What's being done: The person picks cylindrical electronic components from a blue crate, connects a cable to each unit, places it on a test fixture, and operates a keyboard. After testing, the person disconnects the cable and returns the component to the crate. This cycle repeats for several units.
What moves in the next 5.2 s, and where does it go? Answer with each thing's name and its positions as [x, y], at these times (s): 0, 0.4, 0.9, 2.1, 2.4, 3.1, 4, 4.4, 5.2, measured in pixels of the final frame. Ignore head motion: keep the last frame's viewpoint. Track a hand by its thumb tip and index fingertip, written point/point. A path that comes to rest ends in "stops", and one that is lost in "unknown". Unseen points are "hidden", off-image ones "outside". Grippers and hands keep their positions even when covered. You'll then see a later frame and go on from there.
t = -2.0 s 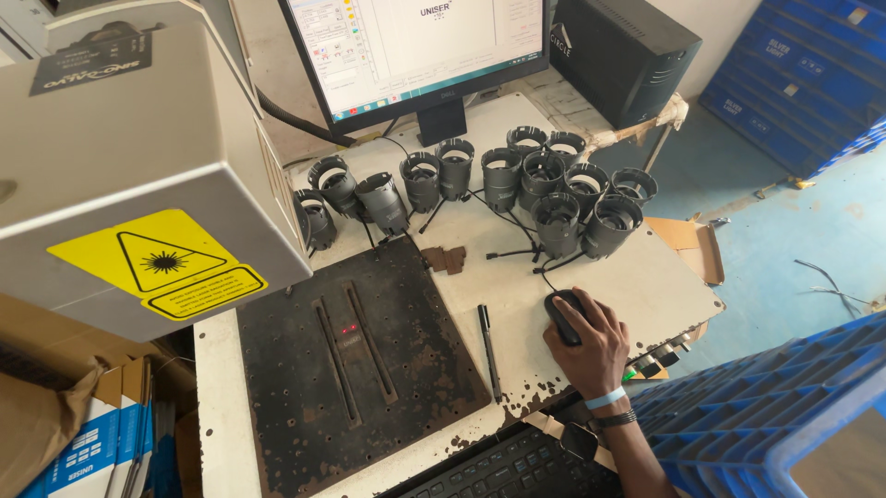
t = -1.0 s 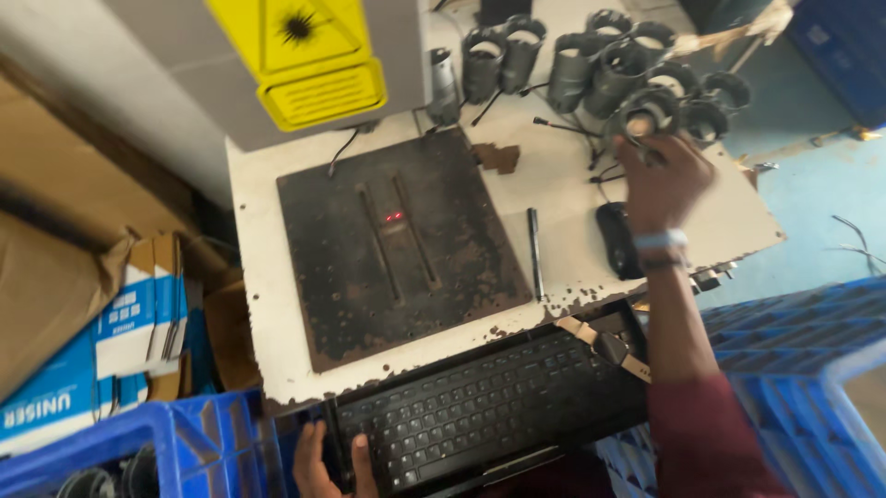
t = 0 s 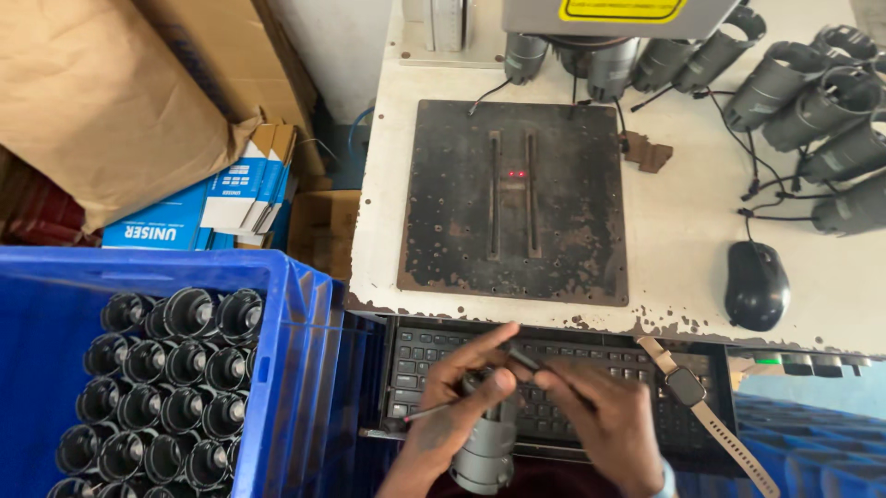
grey cylindrical housing with cable: [486, 436] [489, 382] [547, 420] [558, 430] [558, 428] [557, 426] [556, 422] stops
black marker pen: [561, 383] [638, 396] [666, 476] [670, 493] [671, 492] [670, 491] [672, 487] stops
small black marker cap: [522, 357] [468, 296] [570, 316] [590, 322] stops
left hand: [505, 378]/[512, 338] [465, 298]/[485, 310] [554, 328]/[570, 323] [573, 338]/[587, 337] [573, 338]/[591, 338] [568, 338]/[586, 338] stops
right hand: [555, 387]/[553, 367] [595, 379]/[591, 336] [674, 425]/[733, 446] [650, 483]/[651, 458] [652, 472]/[649, 448] [645, 478]/[642, 452] [658, 477]/[653, 447] [659, 481]/[651, 443] [642, 454]/[630, 431]

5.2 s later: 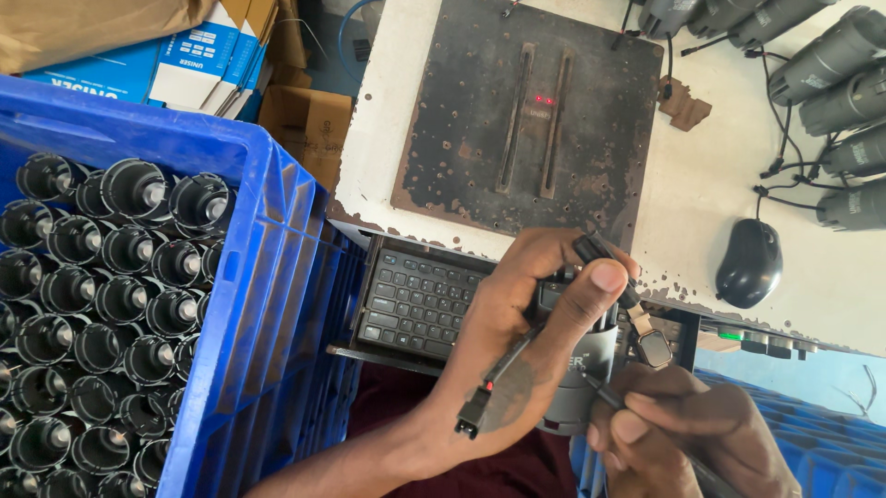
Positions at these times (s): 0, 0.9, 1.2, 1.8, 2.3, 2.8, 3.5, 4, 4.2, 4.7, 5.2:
grey cylindrical housing with cable: [583, 365] [583, 365] [578, 362] [573, 354] [561, 354] [560, 355] [561, 357] [562, 357] [560, 355] [548, 332] [565, 235]
black marker pen: [663, 440] [660, 439] [717, 414] [674, 408] [661, 402] [638, 439] [650, 436] [655, 436] [706, 436] [650, 382] [609, 307]
small black marker cap: [608, 271] [607, 271] [597, 258] [588, 264] [575, 264] [569, 258] [575, 260] [578, 261] [572, 257] [553, 238] [368, 123]
left hand: [615, 276]/[618, 279] [616, 275]/[619, 279] [602, 261]/[615, 266] [592, 264]/[600, 269] [577, 265]/[591, 274] [572, 256]/[591, 263] [582, 256]/[597, 262] [583, 261]/[596, 265] [576, 256]/[594, 261] [552, 234]/[571, 249] [380, 119]/[389, 129]
right hand: [635, 408]/[630, 386] [637, 429]/[637, 405] [640, 376]/[668, 348] [589, 365]/[659, 368] [587, 380]/[644, 371] [632, 400]/[648, 374] [602, 415]/[616, 407] [609, 406]/[621, 393] [627, 321]/[638, 285] [602, 355]/[627, 334] [551, 255]/[594, 237]

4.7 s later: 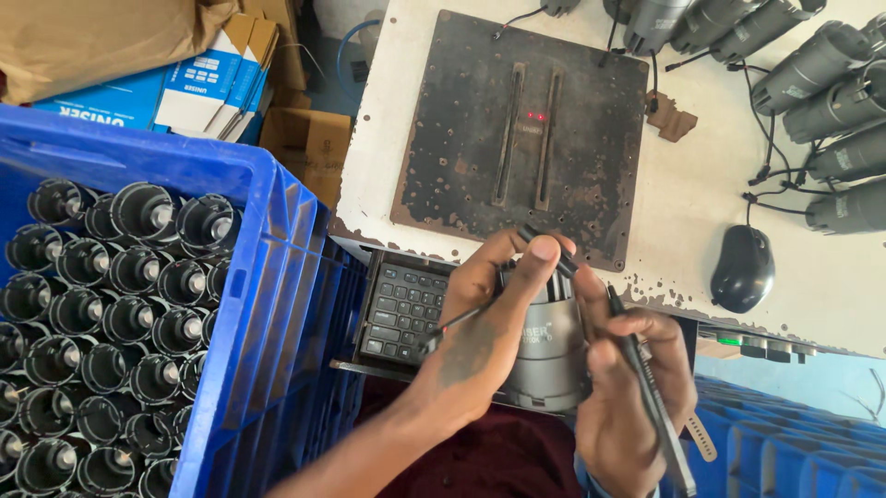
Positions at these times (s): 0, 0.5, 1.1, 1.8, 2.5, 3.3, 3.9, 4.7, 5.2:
grey cylindrical housing with cable: [545, 340] [560, 246] [533, 115] [534, 127] [540, 120] [538, 121] [532, 128] stops
black marker pen: [648, 387] [605, 315] [547, 163] [563, 195] [417, 362] [529, 313] [565, 204] stops
small black marker cap: [547, 249] [367, 144] hidden hidden hidden hidden hidden hidden hidden
left hand: [545, 245]/[565, 258] [379, 140]/[387, 149] [507, 173]/[497, 125] [508, 161]/[508, 118] [527, 169]/[500, 104] [525, 159]/[504, 110] [505, 161]/[503, 122] stops
right hand: [599, 361]/[623, 341] [548, 266]/[589, 246] [516, 135]/[558, 120] [535, 164]/[561, 158] [387, 352]/[412, 315] [493, 255]/[523, 252] [545, 167]/[562, 173] stops

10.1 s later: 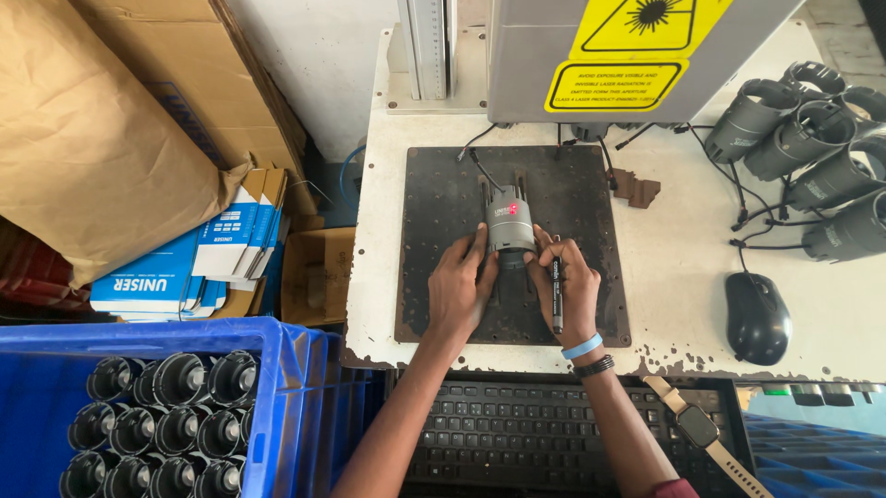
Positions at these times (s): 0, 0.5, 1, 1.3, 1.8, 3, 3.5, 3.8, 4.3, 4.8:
black marker pen: [556, 288] [556, 287] [556, 287] [556, 286] [556, 286] [556, 286] [555, 286] [571, 292] outside outside
small black marker cap: hidden hidden hidden hidden hidden hidden hidden hidden [363, 329] [511, 405]
left hand: [493, 255]/[482, 225] [493, 254]/[482, 224] [494, 255]/[482, 225] [494, 254]/[481, 224] [493, 254]/[482, 224] [494, 254]/[482, 224] [494, 255]/[481, 224] [504, 262]/[471, 225] [364, 321]/[355, 302] [522, 417]/[516, 381]
right hand: [527, 256]/[545, 261] [527, 254]/[545, 261] [526, 254]/[544, 260] [526, 255]/[545, 261] [527, 254]/[545, 260] [530, 255]/[544, 261] [528, 257]/[544, 263] [540, 253]/[560, 253] [597, 495]/[613, 489] [622, 468]/[618, 448]

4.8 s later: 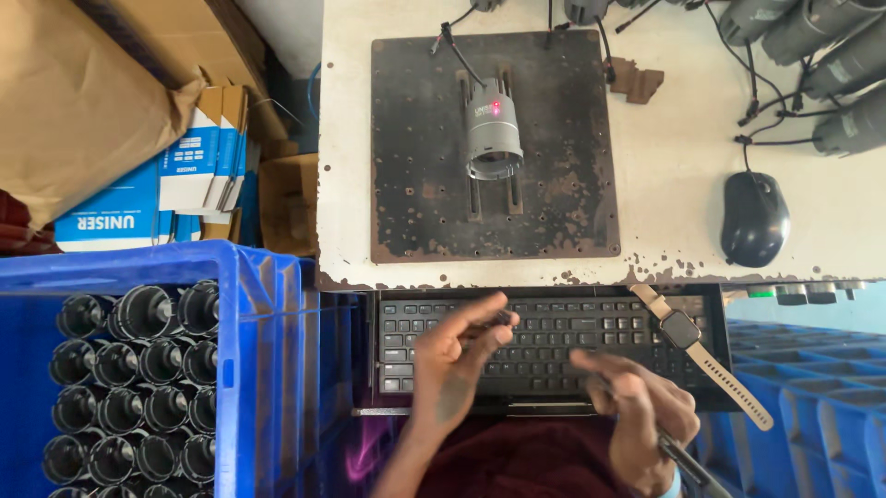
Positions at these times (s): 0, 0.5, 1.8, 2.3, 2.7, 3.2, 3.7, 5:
black marker pen: [662, 440] [637, 404] [557, 373] [419, 298] [379, 240] [384, 241] stops
small black marker cap: [496, 320] [497, 323] [498, 313] [424, 239] [375, 191] stops
left hand: [507, 331]/[501, 296] [493, 334]/[511, 306] [488, 316]/[489, 293] [427, 261]/[429, 237] [372, 184]/[370, 170] [376, 191]/[377, 177] [378, 192]/[381, 177] [379, 186]/[380, 169]
right hand: [605, 372]/[602, 354] [608, 379]/[608, 363] [548, 379]/[556, 358] [583, 381]/[598, 357] [580, 384]/[591, 355] [585, 379]/[600, 357] [591, 384]/[606, 366] [471, 151]/[529, 99]

